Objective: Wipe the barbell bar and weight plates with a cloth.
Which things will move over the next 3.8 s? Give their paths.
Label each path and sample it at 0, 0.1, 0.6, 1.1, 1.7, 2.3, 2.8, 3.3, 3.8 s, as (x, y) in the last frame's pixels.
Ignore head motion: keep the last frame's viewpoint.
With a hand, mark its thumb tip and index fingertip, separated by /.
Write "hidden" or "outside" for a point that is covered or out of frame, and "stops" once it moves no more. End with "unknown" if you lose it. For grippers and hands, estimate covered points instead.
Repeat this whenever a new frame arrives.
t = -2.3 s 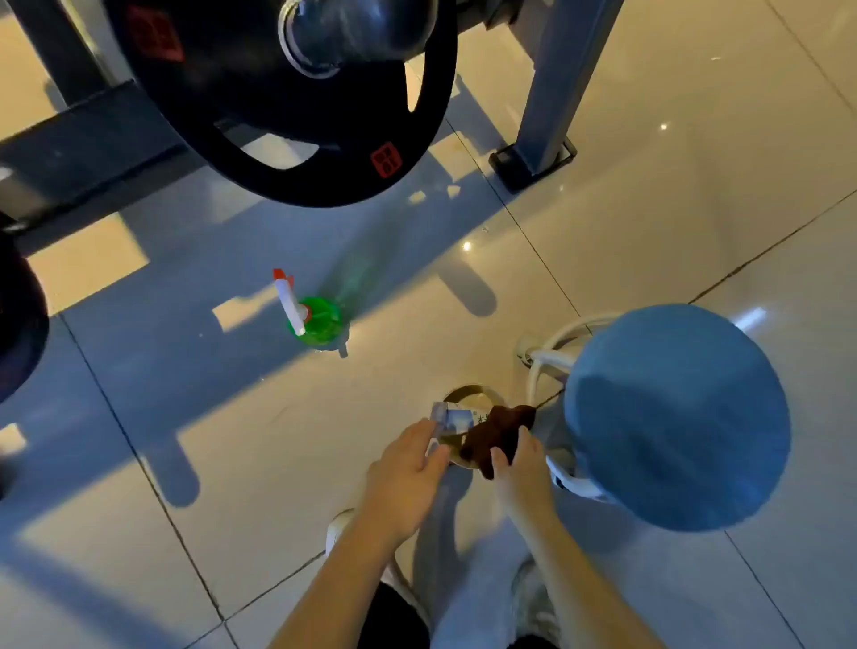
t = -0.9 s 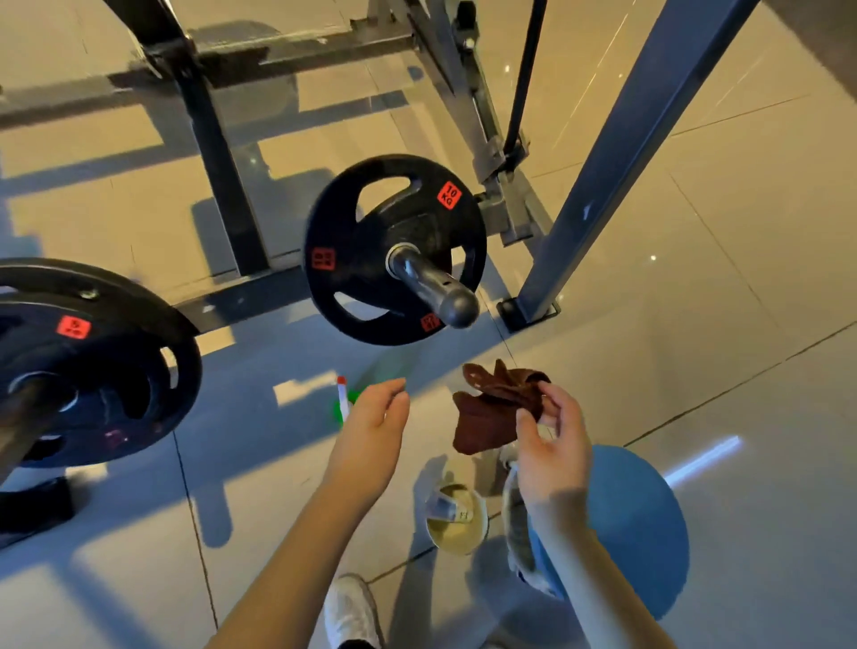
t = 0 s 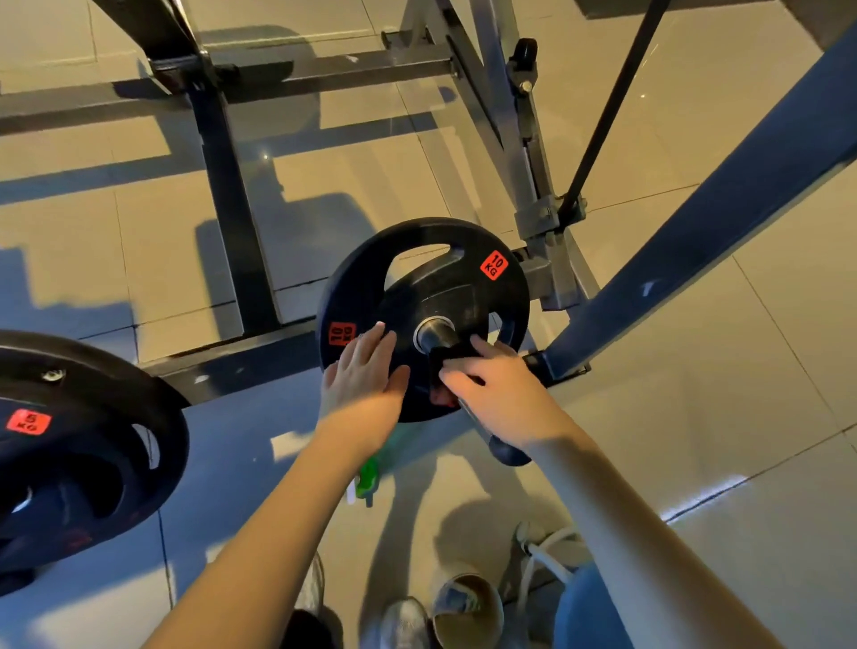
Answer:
dark brown cloth: (453, 384) (453, 407) (438, 361) (451, 327) (461, 370) (437, 335) (428, 335) (453, 389) (464, 406)
left hand: (402, 360)/(390, 320) (400, 353)/(390, 312) (369, 359)/(365, 303) (355, 357)/(359, 303) (357, 357)/(358, 302) (358, 359)/(360, 301) (359, 360)/(368, 309) (377, 365)/(371, 312) (406, 372)/(434, 322)
right hand: (447, 371)/(438, 372) (443, 389)/(443, 405) (434, 362)/(448, 321) (418, 353)/(425, 338) (465, 402)/(471, 354) (436, 351)/(468, 324) (430, 335)/(455, 312) (445, 394)/(485, 347) (458, 380)/(493, 332)

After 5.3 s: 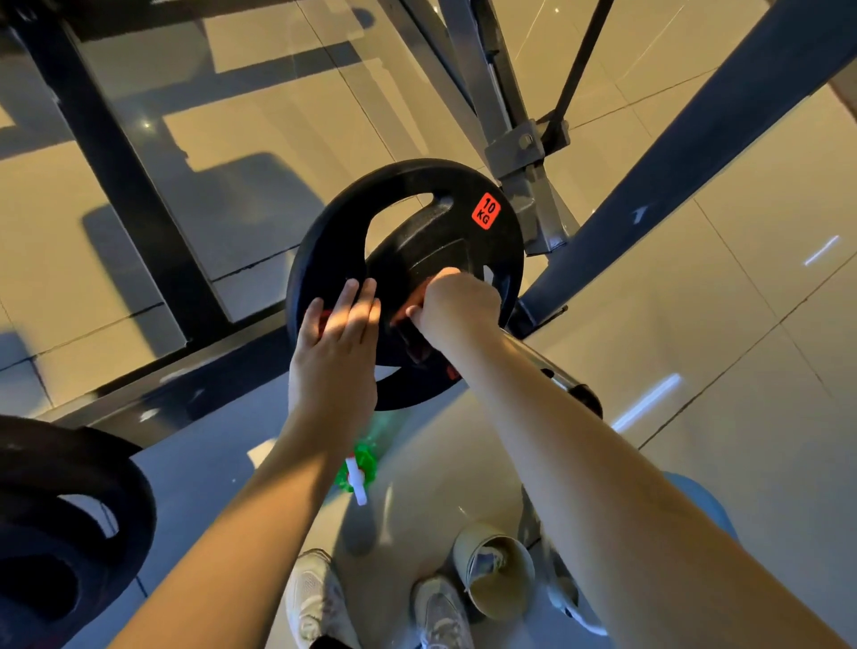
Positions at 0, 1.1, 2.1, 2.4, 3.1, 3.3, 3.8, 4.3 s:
dark brown cloth: (416, 322) (528, 399) (417, 308) (429, 325) (291, 346) (232, 371) (173, 373) (159, 406)
left hand: (368, 354)/(377, 287) (434, 367)/(460, 301) (348, 367)/(364, 307) (355, 358)/(369, 296) (177, 459)/(188, 379) (79, 477)/(93, 410) (36, 449)/(18, 424) (42, 446)/(14, 418)
right hand: (419, 302)/(448, 288) (513, 392)/(537, 330) (431, 305)/(454, 285) (438, 329)/(433, 287) (281, 342)/(301, 297) (237, 378)/(234, 328) (155, 377)/(171, 359) (136, 395)/(144, 380)

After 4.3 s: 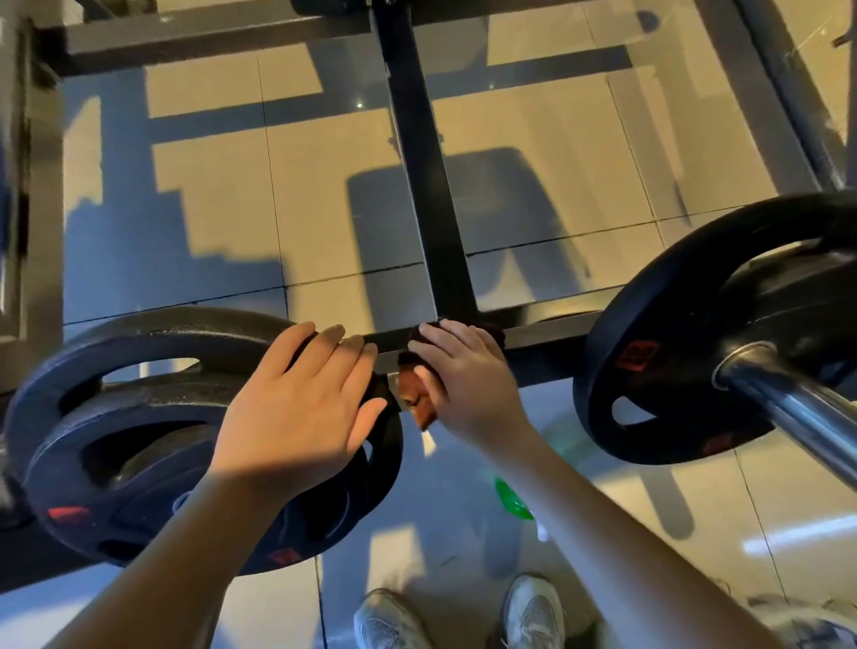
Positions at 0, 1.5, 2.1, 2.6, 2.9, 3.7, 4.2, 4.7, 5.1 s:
dark brown cloth: (431, 379) (472, 360) (471, 356) (464, 360) (425, 354) (453, 356) (442, 362) (458, 368) (484, 370)
left hand: (370, 391)/(340, 353) (370, 375)/(349, 336) (366, 374)/(347, 336) stops
right hand: (422, 363)/(419, 348) (447, 378)/(446, 344) (433, 374)/(437, 336) (446, 382)/(436, 349) (402, 376)/(391, 350) (442, 368)/(435, 342) (434, 366)/(442, 347) (449, 357)/(461, 333) (481, 389)/(466, 339)

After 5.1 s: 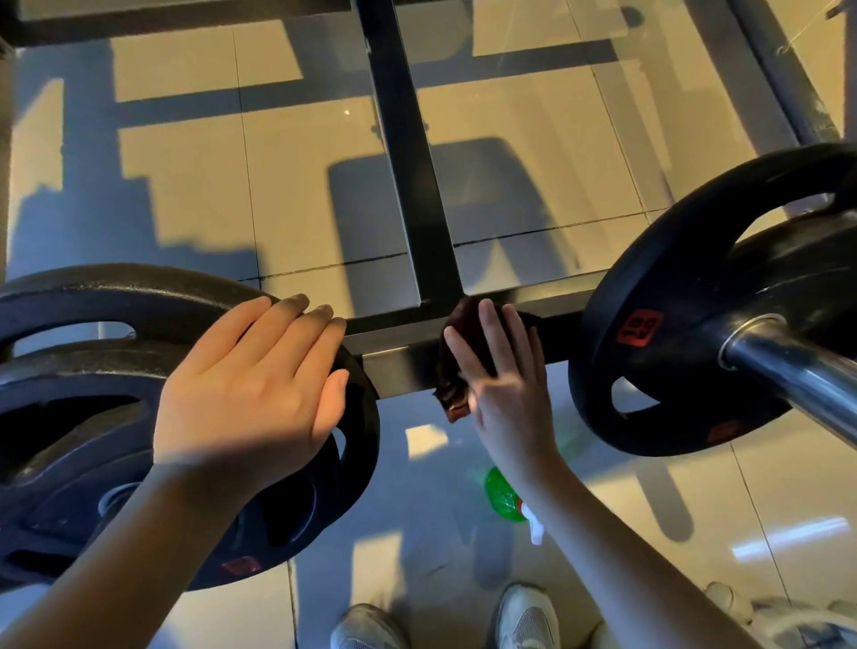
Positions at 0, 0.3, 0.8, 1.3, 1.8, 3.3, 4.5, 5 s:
dark brown cloth: (471, 351) (424, 359) (467, 346) (425, 345) (423, 353) (71, 599) outside outside
left hand: (330, 348)/(314, 305) (331, 348)/(317, 308) (331, 345)/(318, 306) (332, 345)/(320, 306) (331, 349)/(315, 315) outside outside outside
right hand: (468, 372)/(450, 318) (422, 366)/(397, 334) (449, 348)/(452, 310) (420, 329)/(427, 307) (425, 352)/(420, 324) outside/(65, 529) outside/(69, 555) outside/(123, 504)

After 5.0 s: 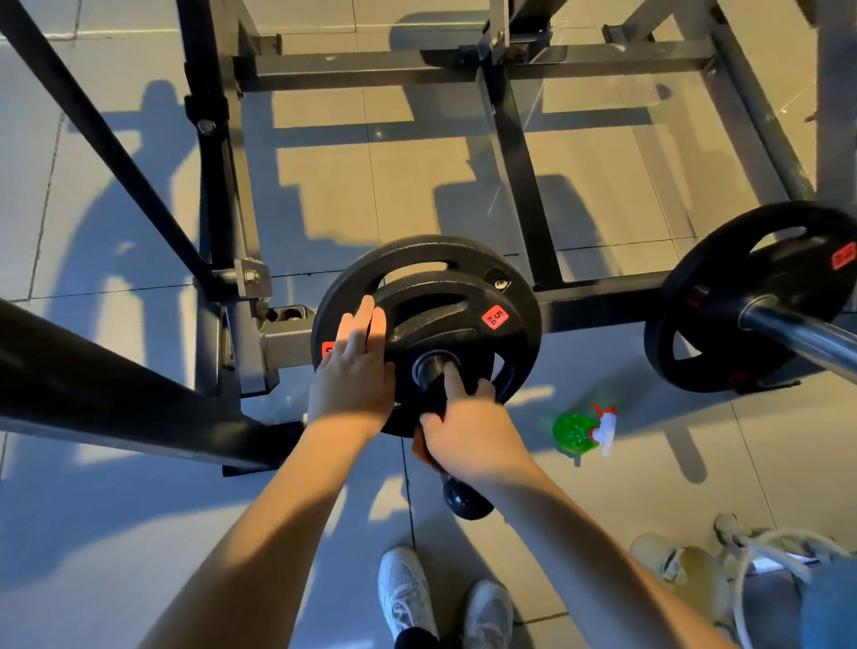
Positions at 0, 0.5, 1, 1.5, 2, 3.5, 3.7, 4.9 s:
dark brown cloth: (431, 418) (424, 381) (426, 394) (424, 388) (423, 399) (424, 420) (442, 448) (436, 439)
left hand: (389, 361)/(376, 306) (378, 361)/(376, 310) (373, 369)/(378, 315) (375, 363)/(376, 309) (375, 364)/(377, 312) (386, 367)/(378, 307) stops
right hand: (428, 407)/(451, 353) (418, 373)/(469, 348) (418, 382)/(469, 361) (424, 399)/(463, 353) (428, 374)/(466, 377) (416, 402)/(446, 339) (432, 448)/(449, 375) (432, 435)/(451, 376)

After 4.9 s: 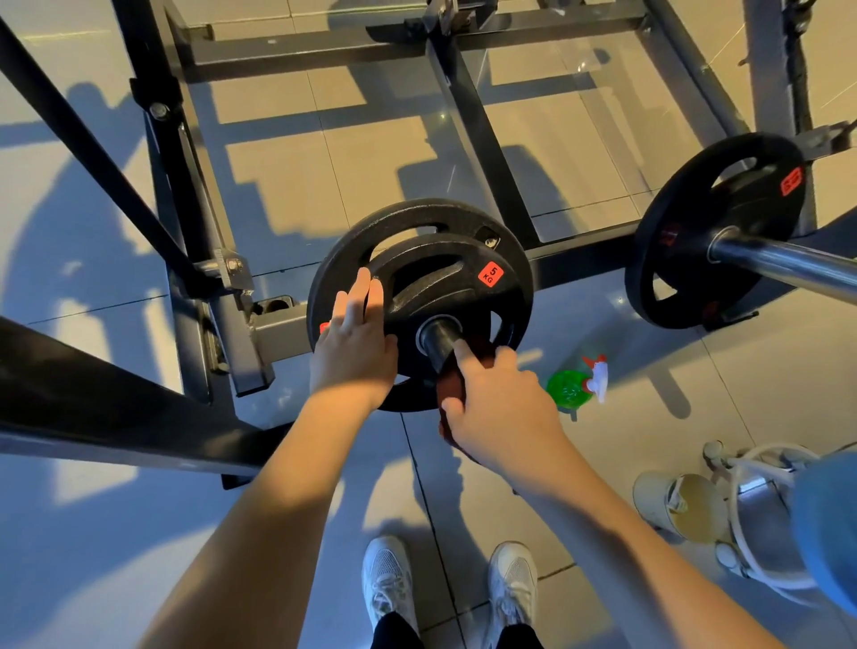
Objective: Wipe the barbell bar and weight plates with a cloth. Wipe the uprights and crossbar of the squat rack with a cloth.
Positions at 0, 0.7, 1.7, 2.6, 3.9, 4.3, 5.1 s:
dark brown cloth: (454, 396) (451, 393) (80, 371) outside outside outside outside
left hand: (387, 332)/(375, 276) (390, 338)/(374, 285) outside outside unknown
right hand: (451, 392)/(459, 334) (453, 381)/(456, 335) (47, 333)/(30, 280) outside outside outside outside

